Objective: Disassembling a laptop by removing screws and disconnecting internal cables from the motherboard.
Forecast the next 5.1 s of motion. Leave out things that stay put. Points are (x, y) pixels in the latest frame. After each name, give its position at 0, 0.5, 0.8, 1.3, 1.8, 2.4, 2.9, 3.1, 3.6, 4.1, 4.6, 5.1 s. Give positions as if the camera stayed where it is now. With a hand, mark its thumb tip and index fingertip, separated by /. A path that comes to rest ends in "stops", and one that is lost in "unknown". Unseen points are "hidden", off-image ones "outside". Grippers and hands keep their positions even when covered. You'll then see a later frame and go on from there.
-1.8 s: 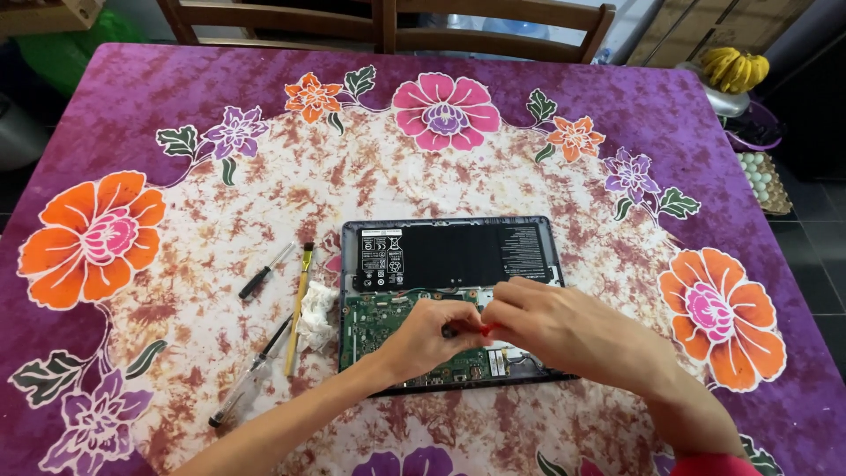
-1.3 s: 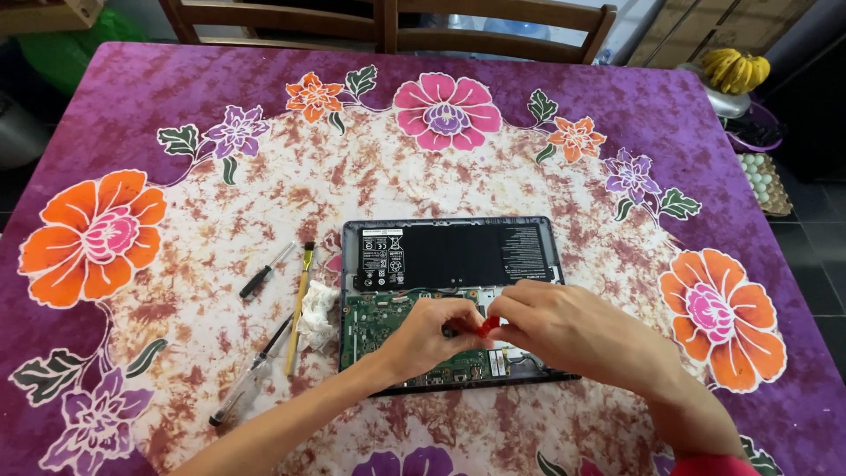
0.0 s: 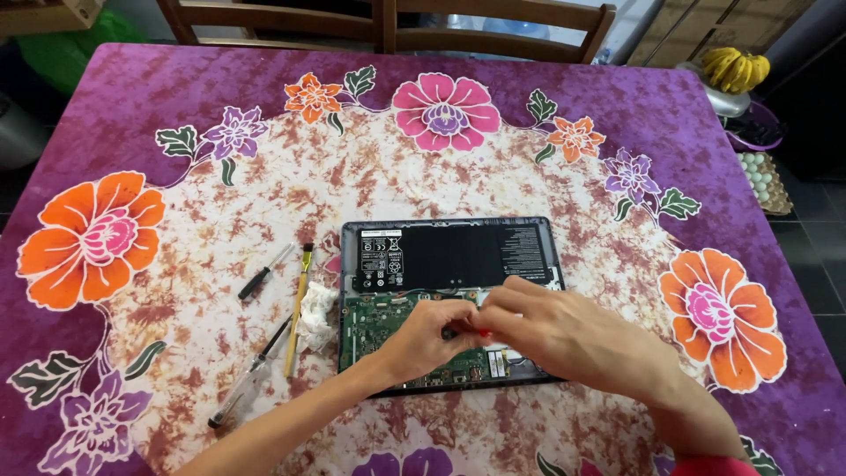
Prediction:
red-handled screwdriver: (484, 332) (487, 327) (487, 328) (483, 328) (486, 328) (494, 321) (491, 326) (488, 327) (504, 309) (508, 292) (489, 302) (513, 305)
left hand: (491, 342)/(479, 340) (490, 345)/(489, 335) (492, 348)/(477, 340) (489, 339)/(493, 332) (490, 343)/(487, 332) (489, 337)/(489, 332) (489, 340)/(485, 334) (491, 341)/(494, 329) (481, 319)/(486, 310) (479, 317)/(481, 306) (472, 309)/(475, 274) (507, 373)/(499, 384)
right hand: (503, 334)/(483, 329) (489, 335)/(498, 332) (489, 337)/(507, 333) (530, 326)/(498, 333) (523, 322)/(507, 333) (487, 334)/(497, 318) (485, 338)/(505, 330) (521, 328)/(496, 330) (515, 312)/(518, 299) (524, 294)/(527, 284) (497, 302)/(507, 298) (521, 305)/(538, 302)

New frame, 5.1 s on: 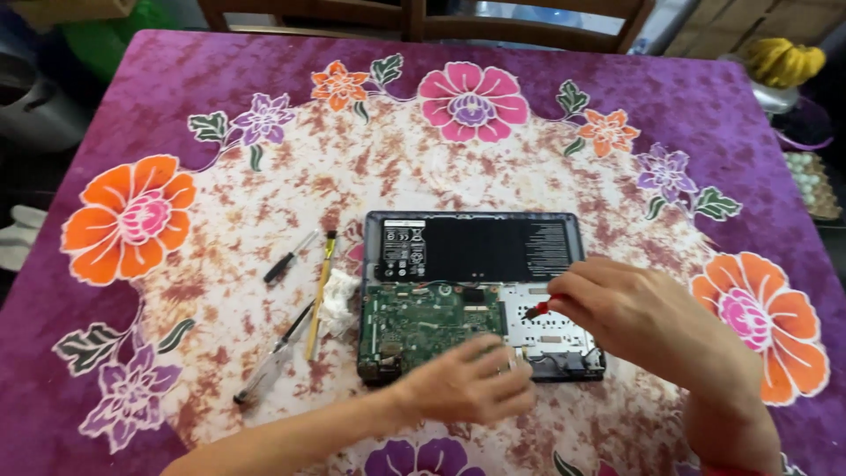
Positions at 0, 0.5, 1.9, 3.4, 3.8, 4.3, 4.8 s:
red-handled screwdriver: (542, 308) (536, 306) (541, 324) (558, 361) stops
left hand: (532, 376)/(523, 387) (491, 377)/(508, 348) (350, 332)/(361, 323) (350, 325)/(370, 333) (351, 325)/(370, 333) (420, 353)/(437, 351) (539, 359)/(547, 358)
right hand: (551, 308)/(569, 306) (547, 310)/(560, 303) (556, 331)/(559, 317) (553, 357)/(551, 351) (549, 357)/(549, 351) (552, 364)/(549, 356) (556, 365)/(551, 353)

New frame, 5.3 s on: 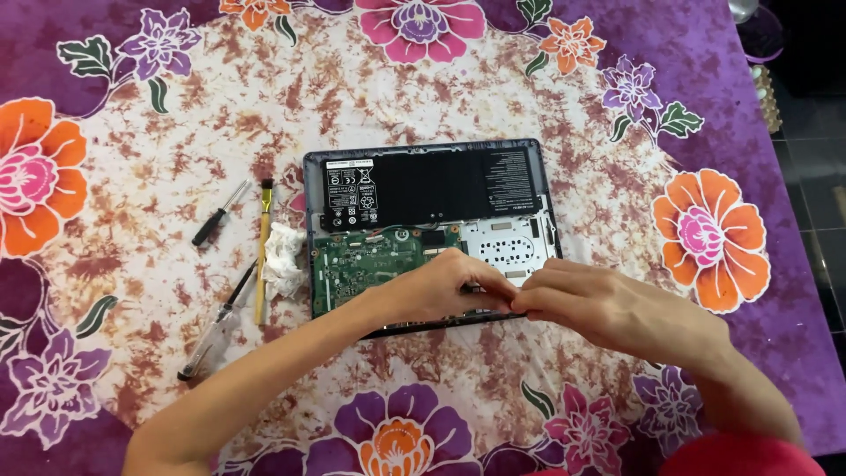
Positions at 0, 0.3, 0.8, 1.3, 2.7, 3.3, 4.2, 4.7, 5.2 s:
left hand: (506, 311)/(520, 300) (507, 304)/(513, 297) (507, 309)/(510, 298) (505, 310)/(513, 297) (506, 316)/(507, 303) stops
right hand: (542, 309)/(516, 309) (517, 310)/(513, 286) (543, 296)/(509, 285) (572, 299)/(527, 303) (524, 309)/(527, 295) (549, 298)/(522, 305) (526, 304)/(528, 287) (565, 300)/(518, 301) (523, 318)/(517, 295)

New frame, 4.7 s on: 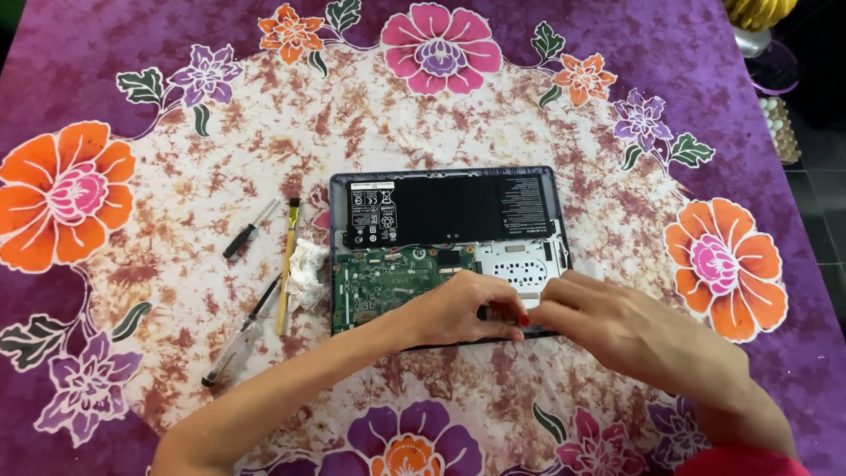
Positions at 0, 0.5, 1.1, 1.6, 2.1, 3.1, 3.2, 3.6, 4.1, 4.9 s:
right hand: (578, 322)/(533, 322) (537, 338)/(531, 315) (567, 322)/(537, 316) (575, 317)/(537, 319) (534, 333)/(539, 307) (535, 336)/(540, 318) (563, 323)/(525, 325) (566, 324)/(528, 320) (567, 329)/(530, 329) (557, 330)/(531, 330)

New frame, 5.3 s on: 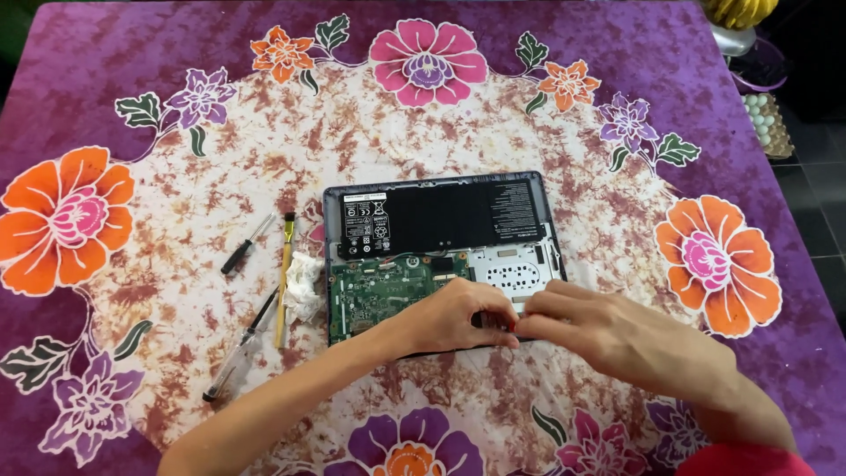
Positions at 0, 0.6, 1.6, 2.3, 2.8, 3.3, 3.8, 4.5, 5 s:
right hand: (547, 335)/(518, 335) (527, 336)/(530, 315) (549, 329)/(523, 327) (536, 332)/(531, 312) (565, 319)/(530, 316) (557, 332)/(525, 332) (552, 329)/(523, 329) (527, 331)/(533, 314) (525, 330)/(526, 309)

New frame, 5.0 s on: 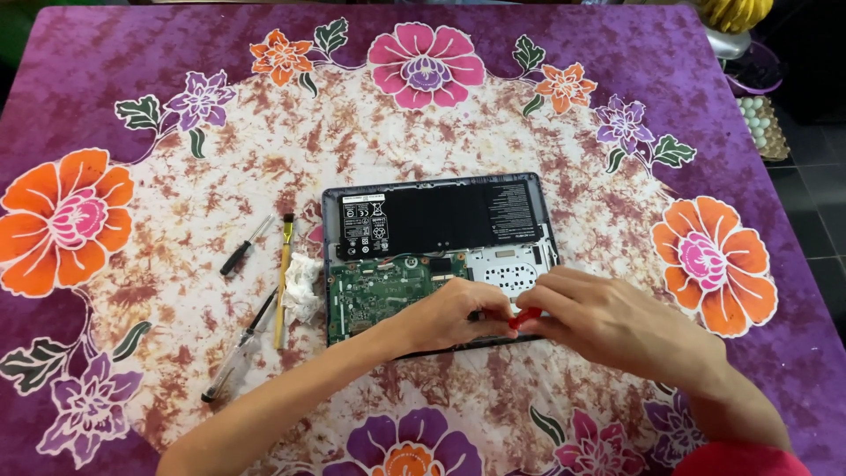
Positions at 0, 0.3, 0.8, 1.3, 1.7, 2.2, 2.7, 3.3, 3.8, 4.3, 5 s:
right hand: (523, 330)/(523, 309) (549, 325)/(521, 325) (551, 328)/(524, 328) (563, 315)/(521, 319) (548, 311)/(526, 315) (545, 311)/(530, 322) (532, 313)/(522, 321) (532, 317)/(526, 321) (535, 323)/(530, 326) (538, 320)/(524, 330) (541, 318)/(520, 321)

